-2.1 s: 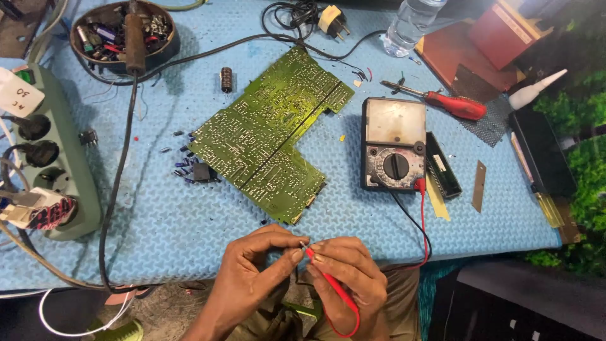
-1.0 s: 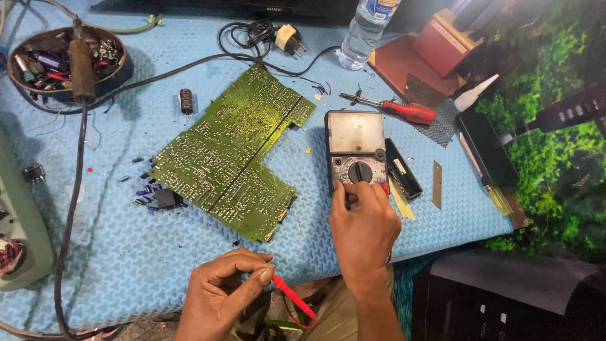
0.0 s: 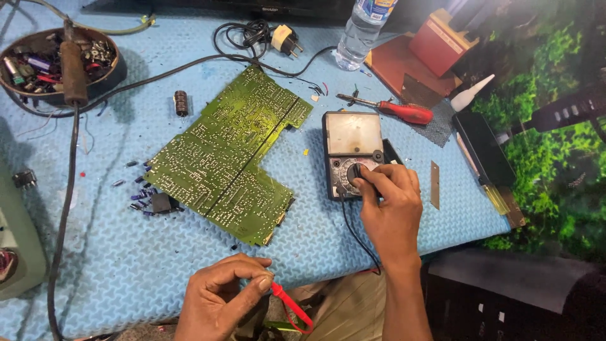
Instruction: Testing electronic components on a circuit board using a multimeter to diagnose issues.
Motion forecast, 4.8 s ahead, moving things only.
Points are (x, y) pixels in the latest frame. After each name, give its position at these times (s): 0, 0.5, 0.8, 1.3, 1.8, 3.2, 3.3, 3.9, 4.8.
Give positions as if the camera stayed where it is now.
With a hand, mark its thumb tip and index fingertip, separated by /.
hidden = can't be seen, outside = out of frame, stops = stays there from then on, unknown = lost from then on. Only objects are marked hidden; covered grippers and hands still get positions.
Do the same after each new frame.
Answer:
red test probe: (290, 302) (289, 303) (288, 305) (288, 298) (287, 300) (288, 294) (291, 293) (288, 275) (293, 274)
left hand: (268, 278)/(271, 282) (266, 278)/(269, 285) (266, 280)/(269, 284) (265, 272)/(268, 279) (266, 275)/(269, 280) (265, 269)/(271, 271) (267, 270)/(272, 272) (265, 269)/(273, 260) (268, 268)/(275, 258)
right hand: (359, 178)/(360, 172) (421, 177)/(411, 162) (414, 185)/(427, 170) (361, 208)/(355, 197) (377, 197)/(381, 184) (388, 205)/(390, 196) (399, 207)/(407, 200) (286, 281)/(285, 269) (294, 278)/(293, 267)

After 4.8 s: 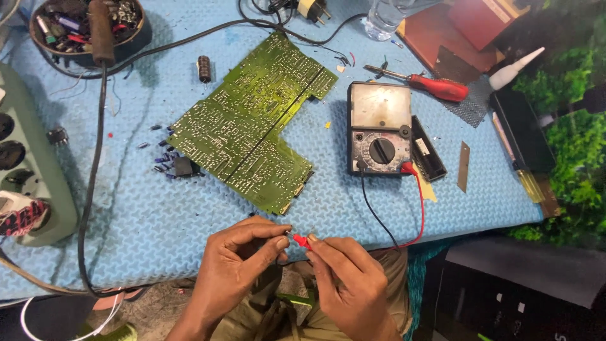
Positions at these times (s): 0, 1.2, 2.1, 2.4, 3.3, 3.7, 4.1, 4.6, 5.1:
red test probe: (311, 249) (311, 258) (311, 261) (311, 261) (310, 261) (309, 259) (316, 256) (301, 256) (300, 253)
black test probe: (287, 234) hidden hidden hidden hidden hidden (283, 243) (272, 255) (262, 265)
left hand: (285, 242)/(293, 233) (286, 244)/(289, 245) (287, 246)/(290, 249) (287, 247)/(290, 250) (287, 247)/(290, 250) (286, 245)/(289, 247) (283, 246)/(289, 240) (287, 250)/(292, 251) (264, 239)/(268, 239)
right hand: (312, 253)/(311, 243) (410, 170)/(409, 165) (379, 150)/(389, 151) (387, 137)/(392, 156) (390, 156)/(383, 143) (366, 218)/(363, 206) (315, 262)/(312, 246) (309, 264)/(304, 250) (342, 285)/(340, 264)

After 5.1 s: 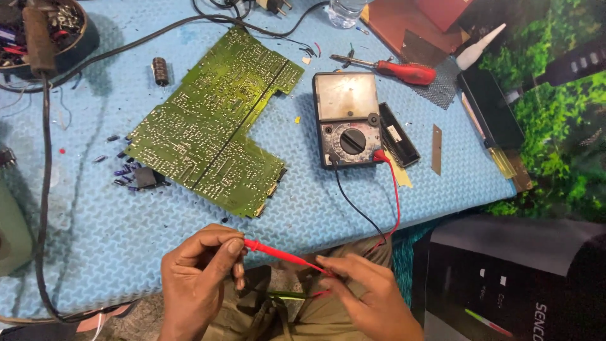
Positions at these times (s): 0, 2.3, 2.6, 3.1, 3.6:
red test probe: (276, 253) hidden hidden outside (338, 325)
black test probe: (237, 271) hidden hidden (170, 291) hidden
right hand: (322, 281)/(319, 260) (343, 285)/(326, 270) unknown

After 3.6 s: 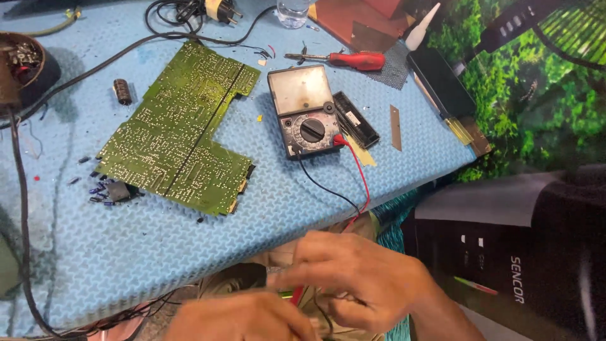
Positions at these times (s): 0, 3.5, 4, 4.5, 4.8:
red test probe: (297, 295) (594, 194) (508, 204) (385, 244) (286, 277)
black test probe: hidden hidden hidden (242, 275) (246, 259)
right hand: (324, 296)/(303, 284) (577, 186)/(552, 182) (494, 199)/(491, 193) unknown

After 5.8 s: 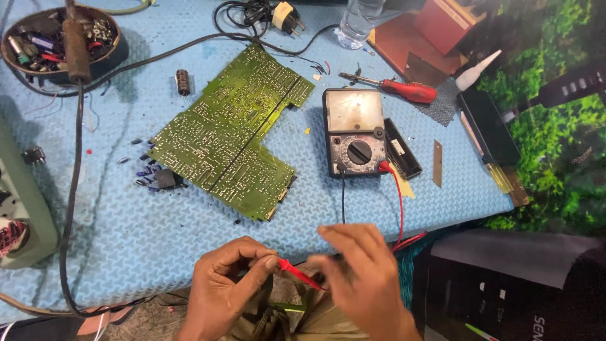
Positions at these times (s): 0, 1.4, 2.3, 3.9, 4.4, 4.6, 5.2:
analog multimeter: (354, 133) (357, 132) (351, 133) (372, 134) (363, 129) (361, 128) (356, 130)
right hand: (314, 253)/(321, 232) (383, 163)/(385, 165) (346, 138)/(353, 132) (435, 171)/(433, 156) (376, 136)/(373, 120) (390, 138)/(384, 121) (346, 140)/(373, 114)

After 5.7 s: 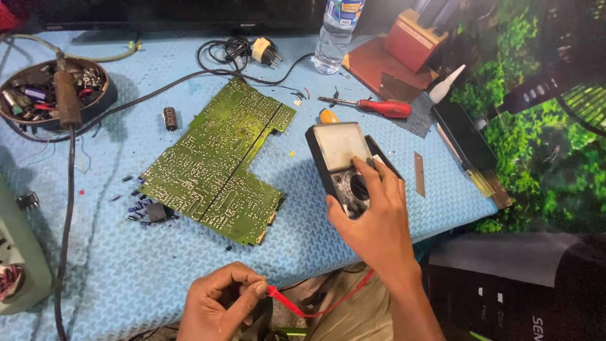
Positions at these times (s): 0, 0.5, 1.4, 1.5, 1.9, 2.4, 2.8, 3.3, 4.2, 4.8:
analog multimeter: (345, 169) (338, 177) (333, 176) (335, 176) (336, 169) stops
yellow-handled screwdriver: (328, 117) (328, 117) (328, 117) (328, 117) (328, 117) (328, 117) (328, 117) (351, 111) (355, 164) (393, 139)
right hand: (331, 204)/(354, 161) (318, 207)/(342, 170) (329, 183)/(339, 152) (321, 199)/(345, 156) (315, 187)/(346, 160) (353, 157)/(354, 149) (370, 138)/(366, 132) (348, 122)/(356, 132) (380, 161)/(369, 142) (388, 142)/(388, 124)

